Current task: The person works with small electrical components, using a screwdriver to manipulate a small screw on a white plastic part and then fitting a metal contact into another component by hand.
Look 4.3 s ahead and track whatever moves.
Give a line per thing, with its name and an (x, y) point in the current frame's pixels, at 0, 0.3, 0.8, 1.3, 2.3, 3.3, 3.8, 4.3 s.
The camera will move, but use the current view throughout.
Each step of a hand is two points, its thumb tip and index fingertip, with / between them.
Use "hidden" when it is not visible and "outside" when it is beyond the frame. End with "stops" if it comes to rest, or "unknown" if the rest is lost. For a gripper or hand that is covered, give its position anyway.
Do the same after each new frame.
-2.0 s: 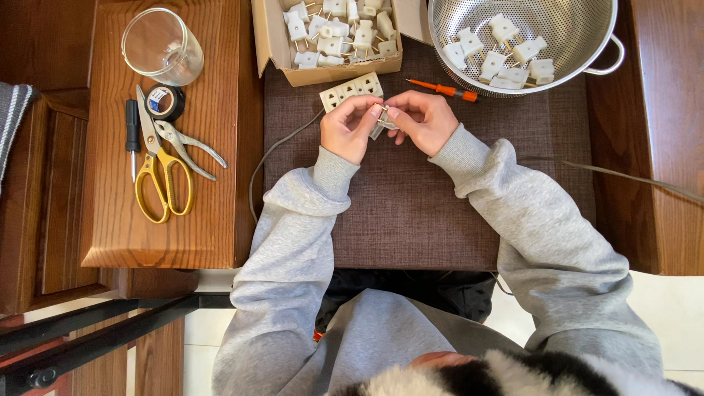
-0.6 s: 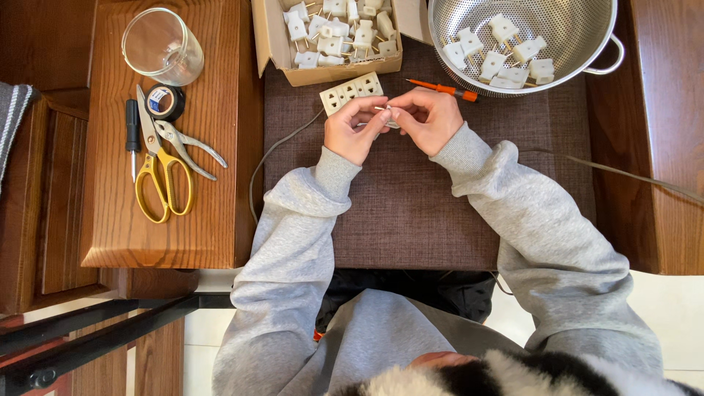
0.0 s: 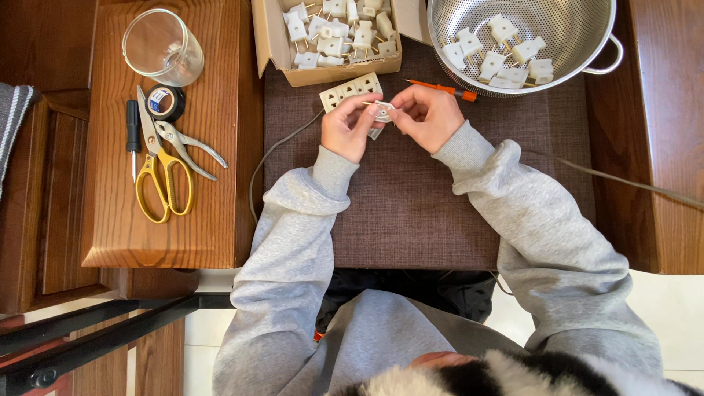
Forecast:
white plastic plug cover: (375, 132) (375, 132) (375, 132) (375, 132) (375, 132) (375, 132) (368, 129) (369, 148)
grey electrical cord: (567, 162) (565, 157) (565, 157) (566, 164) (563, 172) (561, 168) (552, 163) (553, 163)
left hand: (376, 105)/(380, 94) (380, 105)/(383, 94) (370, 101)/(374, 91) (367, 100)/(371, 89) (373, 103)/(379, 91) (370, 101)/(377, 97) (364, 96)/(371, 96) (365, 95)/(374, 99)
right hand: (393, 114)/(392, 105) (394, 115)/(396, 108) (397, 110)/(388, 106) (401, 106)/(398, 113) (395, 114)/(389, 116) (391, 109)/(386, 108) (373, 147)/(374, 141) (377, 163)/(378, 153)

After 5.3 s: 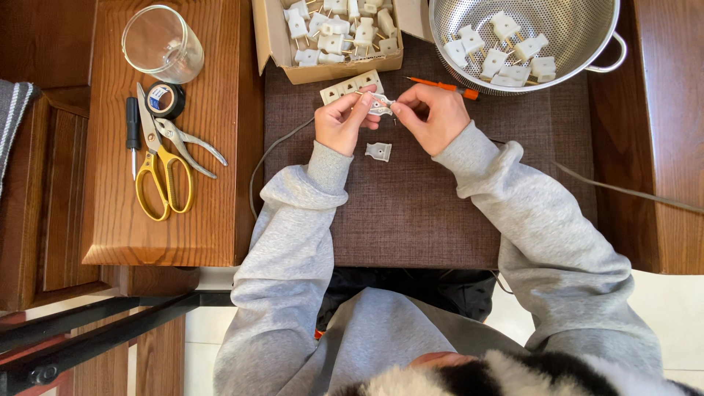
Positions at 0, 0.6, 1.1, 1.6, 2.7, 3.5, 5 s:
white plug body with metal prongs: (380, 105) (380, 106) (385, 109) (385, 109) (390, 113) (389, 114) (399, 111)
left hand: (368, 97)/(376, 97) (369, 100)/(376, 90) (376, 102)/(385, 94) (373, 104)/(381, 92) (383, 107)/(382, 96) (383, 106)/(386, 99) (389, 116)/(389, 110)
right hand: (396, 107)/(397, 109) (395, 108)/(398, 89) (393, 109)/(392, 102) (396, 111)/(395, 107) stops

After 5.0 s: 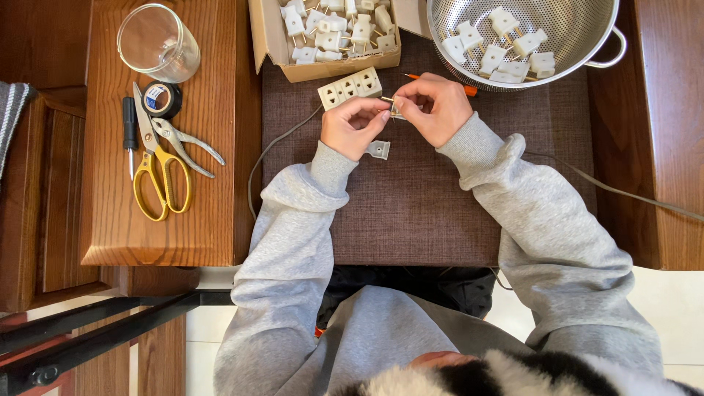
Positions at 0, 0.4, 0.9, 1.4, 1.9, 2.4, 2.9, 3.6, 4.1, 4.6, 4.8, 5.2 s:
white plug body with metal prongs: (397, 109) (395, 114) (396, 112) (395, 110) (395, 111) (395, 109) (396, 105) (381, 95) stops
grey electrical cord: (573, 168) (572, 168) (573, 169) (571, 168) (572, 170) (571, 170) (571, 168) (555, 160) (558, 166) stops
left hand: (388, 113)/(388, 107) (387, 121)/(387, 113) (392, 119)/(385, 95) (390, 116)/(388, 95) (391, 115)/(391, 93) (390, 110)/(391, 91) (387, 110)/(388, 90) (370, 97)/(368, 77) (371, 98)/(370, 79) stops
right hand: (396, 100)/(395, 104) (396, 109)/(395, 108) (398, 104)/(394, 105) (394, 103)/(391, 102) (394, 102)/(394, 102) (398, 100)/(392, 96) (405, 87)/(397, 81) (390, 112)/(390, 108) (401, 100)/(404, 105) stops

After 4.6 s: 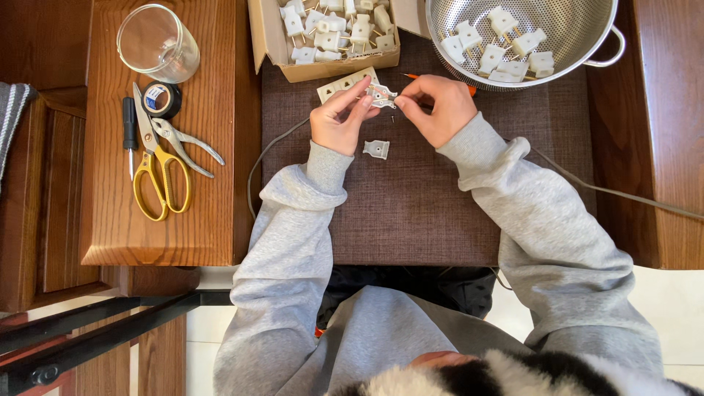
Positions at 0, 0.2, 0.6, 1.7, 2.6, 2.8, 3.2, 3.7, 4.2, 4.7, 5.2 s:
white plastic plug cover: (376, 148) (376, 148) (376, 148) (372, 150) (389, 160) (385, 166) (389, 106) stops
left hand: (369, 99)/(368, 79) (370, 99)/(368, 80) (372, 101)/(370, 82) (373, 99)/(369, 79) (372, 99)/(369, 80) (373, 99)/(370, 80) (376, 105)/(375, 87) (374, 106)/(378, 86) (373, 104)/(380, 85) (379, 107)/(380, 84) (380, 108)/(368, 77)
right hand: (399, 97)/(403, 104) (398, 99)/(404, 103) (399, 100)/(403, 104) (377, 163)/(380, 151) (395, 169)/(387, 163) (382, 179)/(387, 163) (379, 120)/(382, 90) (381, 108)/(387, 85) (384, 110)/(387, 85) stops

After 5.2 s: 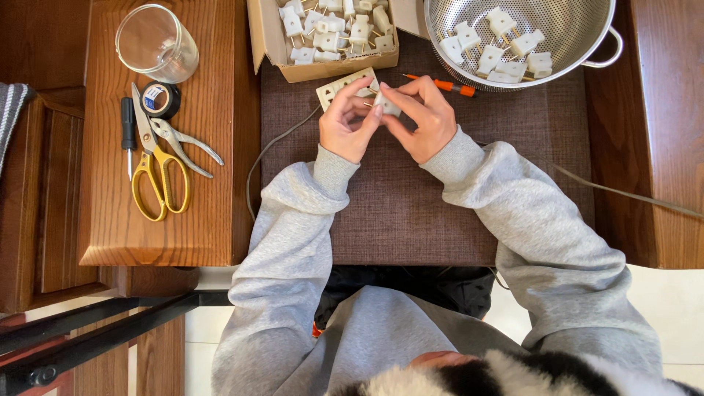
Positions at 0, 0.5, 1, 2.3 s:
white plug body with metal prongs: (387, 102) (384, 103) (382, 101) (370, 99)
white plastic plug cover: (388, 101) (385, 101) (383, 100) (371, 99)
left hand: (379, 108)/(367, 77) (382, 112)/(378, 94) (373, 104)/(376, 85) (365, 96)/(360, 77)
right hand: (384, 113)/(384, 86) (390, 104)/(389, 94) (389, 108)/(390, 104) (408, 89)/(401, 89)

